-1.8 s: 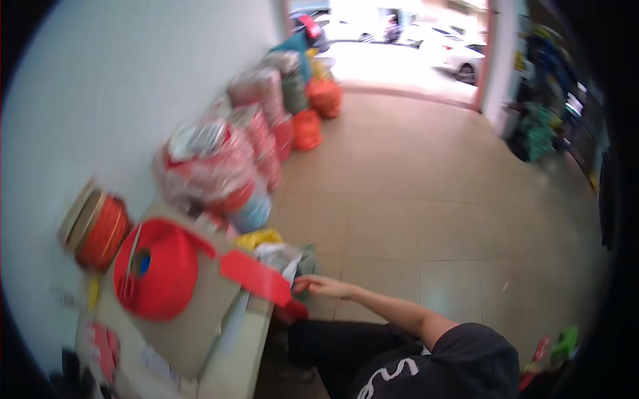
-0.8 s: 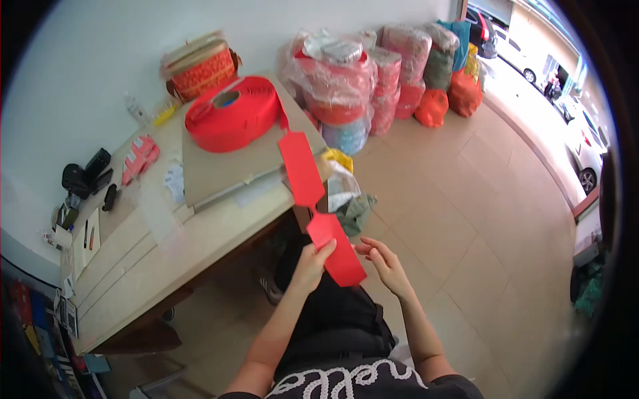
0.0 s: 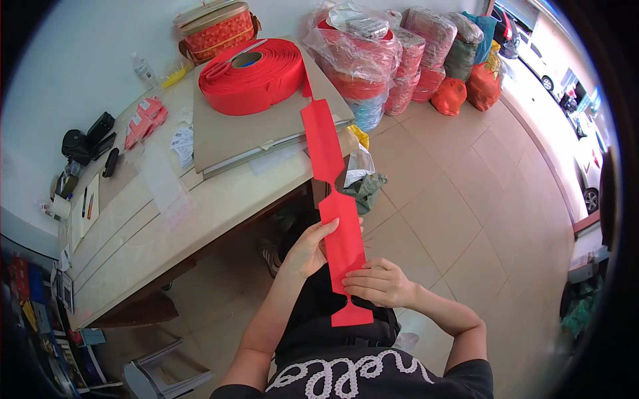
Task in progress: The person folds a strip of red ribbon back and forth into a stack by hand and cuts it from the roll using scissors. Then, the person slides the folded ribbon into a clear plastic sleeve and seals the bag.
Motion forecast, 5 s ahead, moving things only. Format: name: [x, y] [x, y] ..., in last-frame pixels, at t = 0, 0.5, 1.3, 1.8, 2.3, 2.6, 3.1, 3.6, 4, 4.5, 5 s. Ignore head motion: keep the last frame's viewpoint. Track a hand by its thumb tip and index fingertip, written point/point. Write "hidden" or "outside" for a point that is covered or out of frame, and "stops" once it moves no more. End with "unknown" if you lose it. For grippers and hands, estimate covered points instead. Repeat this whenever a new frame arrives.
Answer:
red ribbon strip: [343, 244] [338, 278] [336, 276] [338, 274] [336, 275] [335, 270] [334, 268] [333, 268] [334, 267] [340, 272] [339, 274]
left hand: [336, 219]/[351, 216] [321, 232]/[339, 226] [331, 280]/[347, 275] [335, 281]/[349, 274] [333, 279]/[348, 272] [334, 280]/[349, 271] [345, 295]/[349, 274] [344, 296]/[347, 273] [343, 295]/[345, 277] [343, 298]/[349, 290] [344, 307]/[348, 299]
right hand: [359, 295]/[349, 287] [351, 322]/[343, 317] [348, 325]/[344, 319] [350, 316]/[350, 315] [358, 324]/[345, 322] [350, 312]/[349, 309] [346, 308]/[351, 312] [357, 297]/[354, 304] [355, 298]/[353, 305] [348, 314]/[342, 318] [350, 318]/[342, 324]

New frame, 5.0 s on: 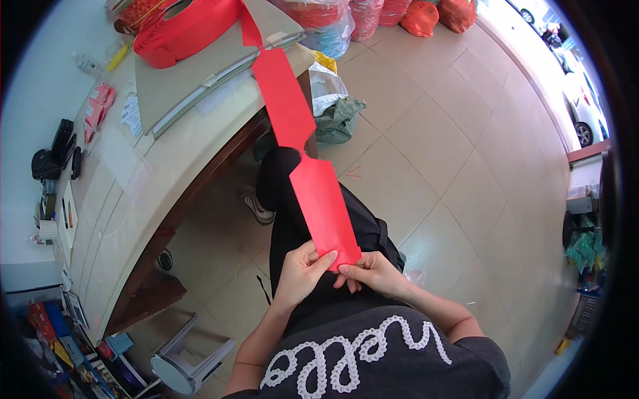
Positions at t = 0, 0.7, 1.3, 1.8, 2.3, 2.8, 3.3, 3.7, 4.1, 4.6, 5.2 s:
red ribbon strip: [326, 213] [329, 217] [342, 206] [343, 210] [330, 209] [341, 221] [348, 227] [343, 233] [341, 217] [317, 111] [300, 103]
left hand: [334, 254]/[337, 243] [339, 260]/[344, 252] [347, 247]/[351, 238] [344, 250]/[350, 238] [340, 250]/[343, 244] [352, 260]/[357, 248] [354, 263]/[359, 251] [349, 272]/[358, 261] [319, 169]/[344, 159] [316, 147]/[336, 137] [320, 151]/[341, 141]
right hand: [343, 267]/[336, 275] [349, 278]/[341, 283] [226, 82]/[203, 58] [222, 77]/[204, 56] [225, 76]/[203, 54] [365, 277]/[354, 292] [388, 269]/[387, 256] [384, 273]/[371, 277] [373, 261]/[364, 263] [324, 70]/[317, 70] [289, 57]/[290, 61]

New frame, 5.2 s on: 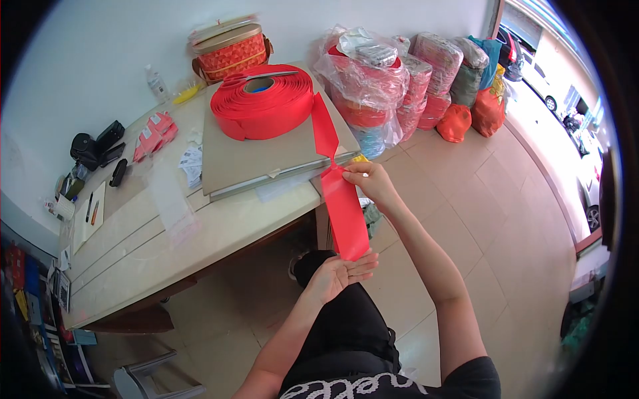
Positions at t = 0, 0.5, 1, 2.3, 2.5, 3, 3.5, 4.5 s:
left hand: [352, 257]/[369, 251] [309, 210]/[354, 208] [343, 204]/[356, 203] [346, 202]/[366, 202] stops
right hand: [346, 173]/[345, 174] [347, 167]/[344, 170] [347, 174]/[345, 177] [333, 158]/[337, 166] [331, 161]/[338, 166] [347, 165]/[345, 162] [340, 164]/[342, 171] [345, 149]/[349, 148]

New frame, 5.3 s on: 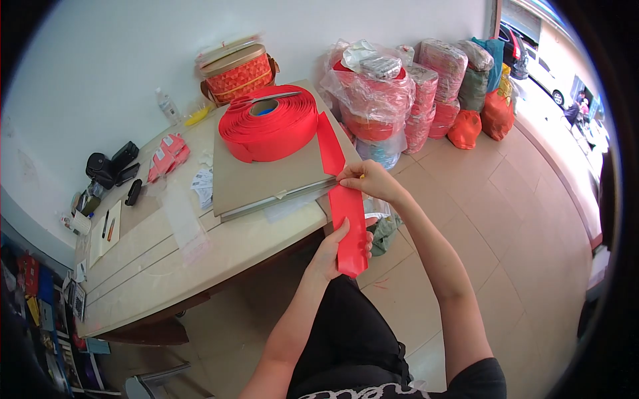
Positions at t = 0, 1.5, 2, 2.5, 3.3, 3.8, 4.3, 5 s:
red ribbon strip: [348, 227] [356, 308] [355, 307] [353, 302] [350, 306] [348, 303] [347, 300] [346, 298]
left hand: [347, 218]/[374, 222] [355, 287]/[374, 288] [356, 284]/[372, 284] [350, 276]/[372, 268] [347, 268]/[363, 265] [350, 267]/[365, 266] [347, 264]/[364, 268] [347, 266]/[363, 270]
right hand: [344, 183]/[342, 179] [356, 258]/[354, 257] [357, 259]/[353, 255] [373, 335]/[359, 346] [363, 335]/[357, 331] [345, 258]/[344, 260] [358, 253]/[358, 250] [345, 254]/[345, 260]

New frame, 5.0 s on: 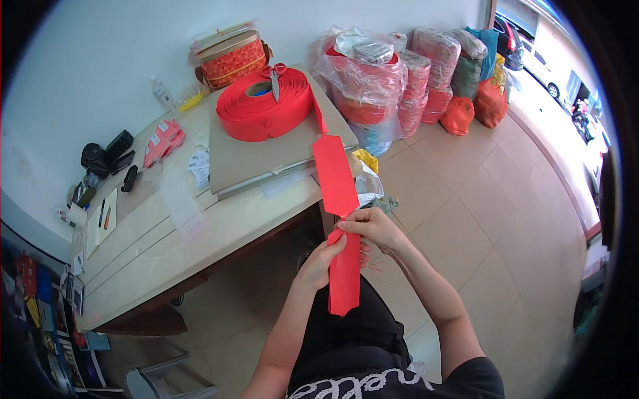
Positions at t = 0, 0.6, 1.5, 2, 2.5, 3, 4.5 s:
red ribbon strip: [343, 267] [341, 244] [351, 251] [349, 250] [346, 250] [345, 246] [350, 312]
left hand: [343, 234]/[359, 239] [325, 297]/[329, 297] [347, 241]/[367, 233] [346, 242]/[366, 236] [345, 236]/[363, 230] [340, 222]/[359, 218] [351, 296]/[371, 298]
right hand: [341, 223]/[341, 229] [349, 224]/[346, 227] [360, 301]/[362, 296] [355, 300]/[353, 298] [363, 278]/[363, 279] [360, 280]/[363, 281] [370, 264]/[361, 262]

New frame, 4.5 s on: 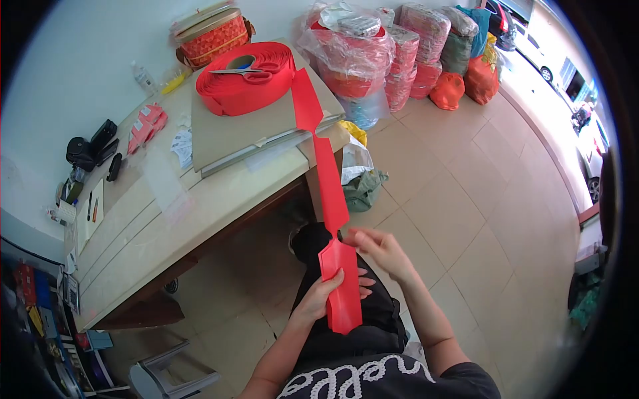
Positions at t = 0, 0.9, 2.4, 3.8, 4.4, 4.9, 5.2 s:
red ribbon strip: [341, 285] [332, 282] [317, 242] [316, 236] [324, 253] [326, 244] [331, 253]
left hand: [341, 268]/[362, 270] [333, 265]/[353, 260] [304, 221]/[318, 217] [309, 220]/[324, 220] [310, 244]/[320, 236] [317, 245]/[326, 235] [290, 260]/[290, 258]
right hand: [360, 233]/[350, 232] [330, 155]/[323, 151] [334, 250]/[329, 243] [292, 194]/[291, 200] [337, 267]/[323, 230] [334, 252]/[328, 247] [335, 251]/[327, 248]

